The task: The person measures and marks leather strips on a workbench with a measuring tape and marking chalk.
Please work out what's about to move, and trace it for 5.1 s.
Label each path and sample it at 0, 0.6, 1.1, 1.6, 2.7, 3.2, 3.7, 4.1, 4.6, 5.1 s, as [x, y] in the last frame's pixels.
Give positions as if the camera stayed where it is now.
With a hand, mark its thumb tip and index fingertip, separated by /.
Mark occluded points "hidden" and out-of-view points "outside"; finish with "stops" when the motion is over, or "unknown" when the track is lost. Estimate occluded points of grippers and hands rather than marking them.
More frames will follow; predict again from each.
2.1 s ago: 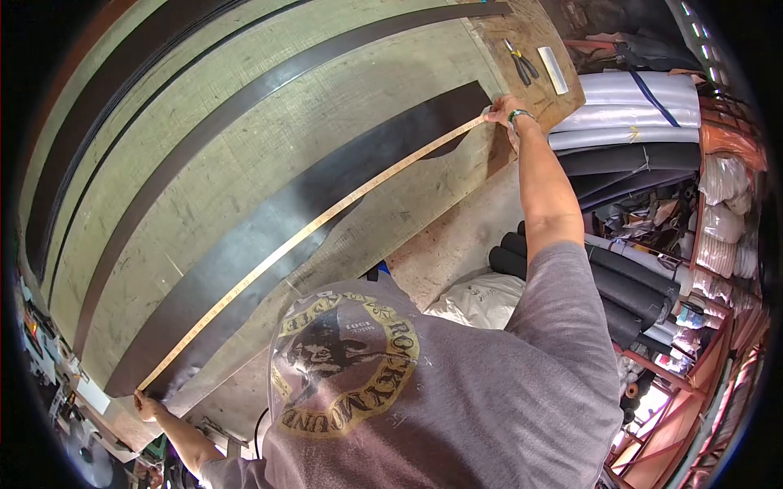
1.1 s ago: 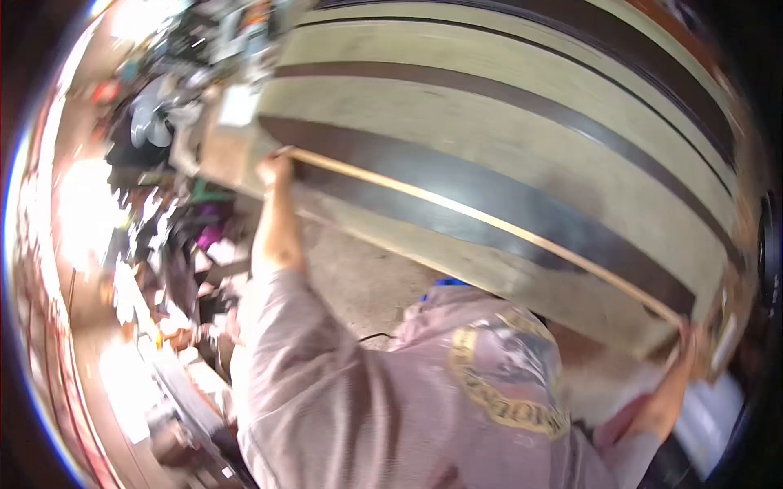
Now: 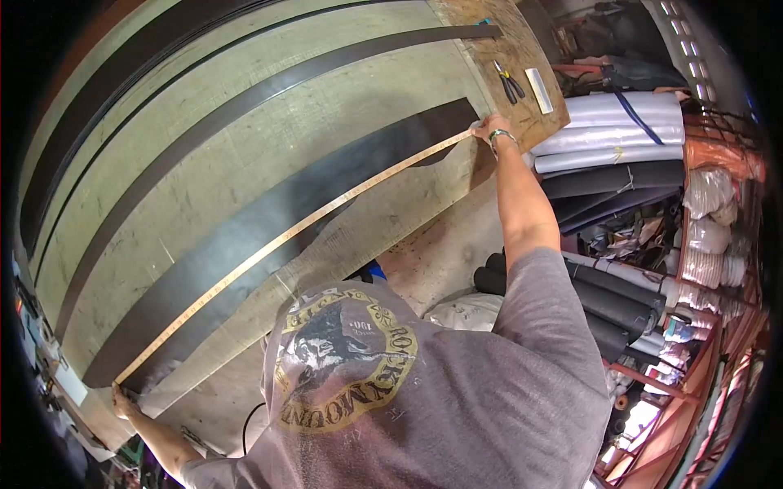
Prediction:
yellow measuring tape: [281, 240] [302, 257] [434, 238] [467, 157] [471, 149] stops
small white marking chalk: hidden hidden hidden hidden [510, 196] [492, 136] [463, 126] [463, 124] [460, 126] [466, 122]
left hand: [112, 379]/[115, 382] [108, 378]/[109, 380] [435, 221]/[429, 215] [454, 114]/[447, 109] [458, 132]/[452, 112] stops
right hand: [473, 133]/[483, 128] [497, 178]/[507, 181] [486, 204]/[480, 193] [480, 197]/[475, 200] [509, 196]/[503, 184] [493, 138]/[487, 140] [465, 129]/[464, 123] [465, 127]/[464, 121] [464, 129]/[463, 124] [468, 123]/[465, 119]

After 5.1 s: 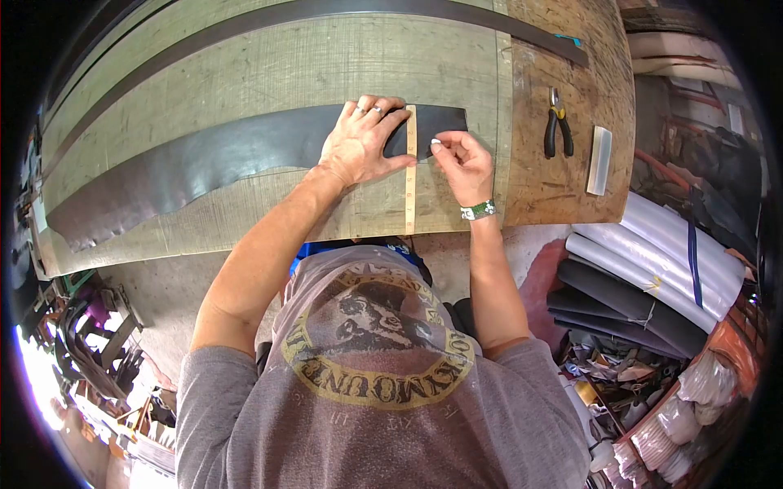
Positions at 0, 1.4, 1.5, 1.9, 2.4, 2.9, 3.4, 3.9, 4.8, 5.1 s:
yellow measuring tape: [411, 177] [413, 177] [414, 179] [413, 179] [413, 179] [412, 179] [412, 181] [412, 179] [145, 284] [85, 288]
small white marking chalk: [436, 142] [427, 170] [441, 167] [465, 158] [432, 147] [420, 146] [448, 175] [471, 200] [142, 272] [71, 262]
left hand: [410, 159]/[405, 111] [412, 161]/[412, 112] [411, 161]/[411, 110] [409, 165]/[411, 109] [407, 160]/[411, 109] [407, 158]/[410, 109] [410, 160]/[410, 109] [416, 164]/[414, 112] [145, 286]/[150, 282] [90, 298]/[95, 296]
right hand: [434, 145]/[437, 138] [427, 176]/[428, 169] [437, 171]/[439, 163] [464, 161]/[466, 155] [435, 153]/[436, 146] [425, 146]/[426, 139] [419, 147]/[422, 138] [474, 202]/[471, 194] [142, 273]/[140, 269] [70, 263]/[71, 261]

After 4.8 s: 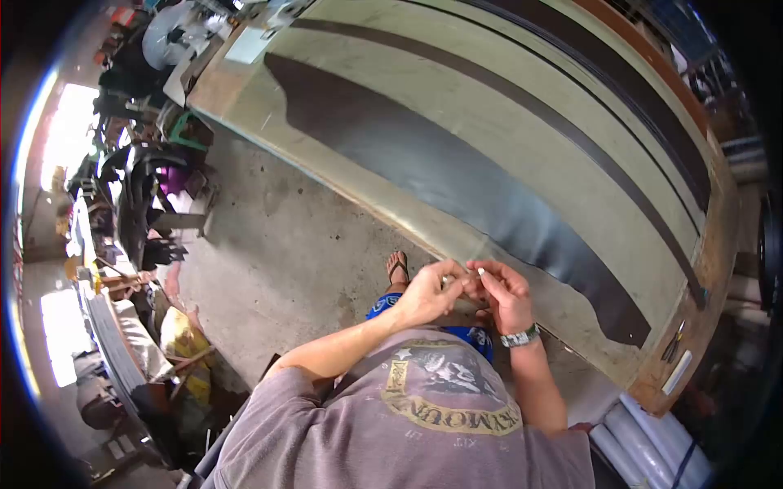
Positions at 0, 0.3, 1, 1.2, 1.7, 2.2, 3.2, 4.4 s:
yellow measuring tape: [466, 281] [325, 183] [293, 89] [295, 90] [303, 93] [303, 92] [297, 89] [292, 100]
small white marking chalk: [481, 271] [354, 144] [310, 79] [311, 82] [303, 85] [309, 83] [320, 92] hidden
left hand: [464, 282]/[466, 282] [313, 196]/[318, 202] [280, 108]/[283, 117] stops
right hand: [485, 274]/[476, 266] [357, 144]/[352, 143] [313, 78]/[312, 78] [313, 80]/[313, 80] [304, 85]/[306, 82] [310, 84]/[313, 82] [321, 94]/[323, 90] [295, 93]/[297, 89]

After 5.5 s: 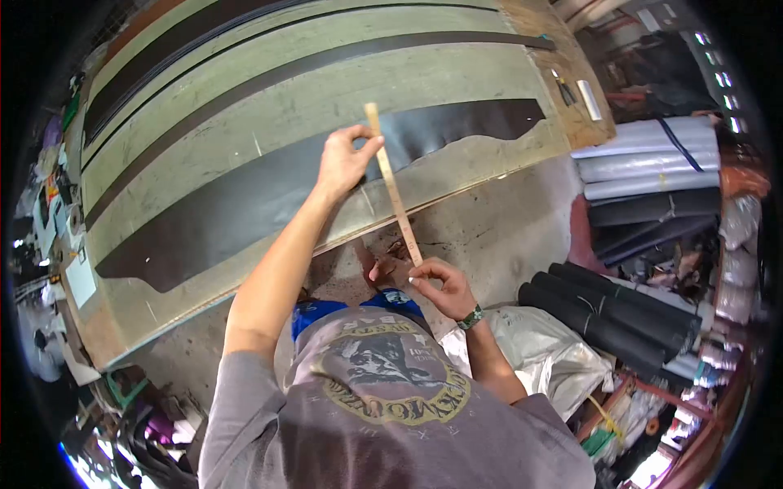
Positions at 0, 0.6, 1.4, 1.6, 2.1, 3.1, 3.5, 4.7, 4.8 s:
yellow measuring tape: [395, 196] [420, 184] [411, 162] [411, 156] [474, 127] [663, 142] [639, 252] [507, 216] [507, 216]
small white marking chalk: [411, 280] hidden hidden hidden [471, 162] hidden hidden hidden hidden
long dark metal straightedge: [269, 77] [269, 77] [269, 77] [269, 77] [269, 77] [269, 77] [269, 77] [360, 50] [353, 49]
left hand: [380, 141]/[373, 143] [407, 142]/[398, 125] [404, 154]/[395, 120] [407, 153]/[396, 118] [474, 106]/[472, 99] outside [498, 227]/[486, 227] [507, 83]/[480, 71] [439, 96]/[411, 91]
right hand: [416, 283]/[414, 276] [440, 250]/[438, 246] [410, 143]/[412, 139] [437, 137]/[439, 136] [477, 161]/[469, 161] [702, 119]/[699, 115] [574, 90]/[574, 90] [541, 40]/[534, 27] [553, 30]/[546, 17]

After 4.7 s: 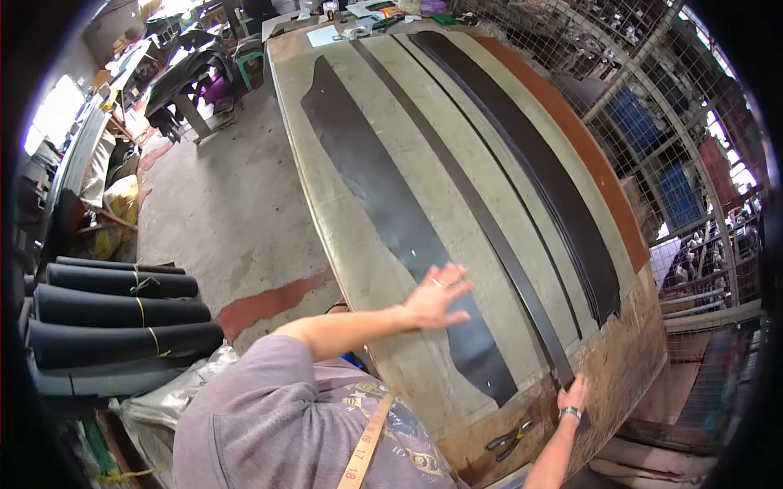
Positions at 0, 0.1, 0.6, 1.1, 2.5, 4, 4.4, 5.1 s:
wide dark leather piece with a wavy edge: [398, 214] [382, 189] [360, 162] [394, 152] [449, 201] [449, 201] [431, 167] [410, 158]
long dark metal straightedge: [477, 205] [474, 196] [496, 131] [497, 141] [489, 248] [448, 165] [403, 101] [394, 100]
left hand: [465, 318]/[468, 284] [422, 239]/[419, 212] [365, 110]/[354, 92] [399, 95]/[390, 78] [465, 289]/[482, 277] [386, 151]/[385, 132] [392, 73]/[394, 64] [408, 75]/[402, 70]
right hand: [564, 392]/[577, 378] [581, 394]/[594, 379] unknown

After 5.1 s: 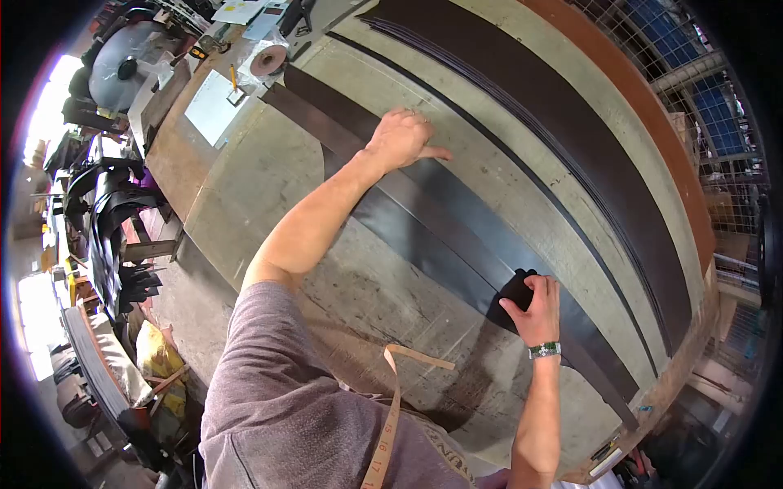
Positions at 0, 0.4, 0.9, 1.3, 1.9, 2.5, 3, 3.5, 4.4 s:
wide dark leather piece with a wavy edge: [453, 205] [465, 219] [458, 215] [450, 214] [454, 216] [477, 214] [477, 214] [477, 214] [513, 239]
long dark metal straightedge: [447, 230] [452, 239] [446, 233] [440, 230] [441, 231] [448, 235] [461, 241] [509, 283] [572, 347]
left hand: [447, 158]/[420, 139] [429, 117]/[396, 111] [414, 117]/[388, 98] [412, 112]/[379, 100] [412, 110]/[381, 96] [345, 120]/[333, 127] [339, 162]/[327, 171] [339, 157]/[323, 161] [576, 306]/[584, 294]
right hand: [506, 300]/[529, 281] [509, 302]/[530, 282] [509, 302]/[531, 281] [510, 301]/[532, 282] [510, 302]/[532, 283] [512, 302]/[533, 281] [512, 301]/[531, 281] [525, 362]/[545, 350] [623, 369]/[626, 368]

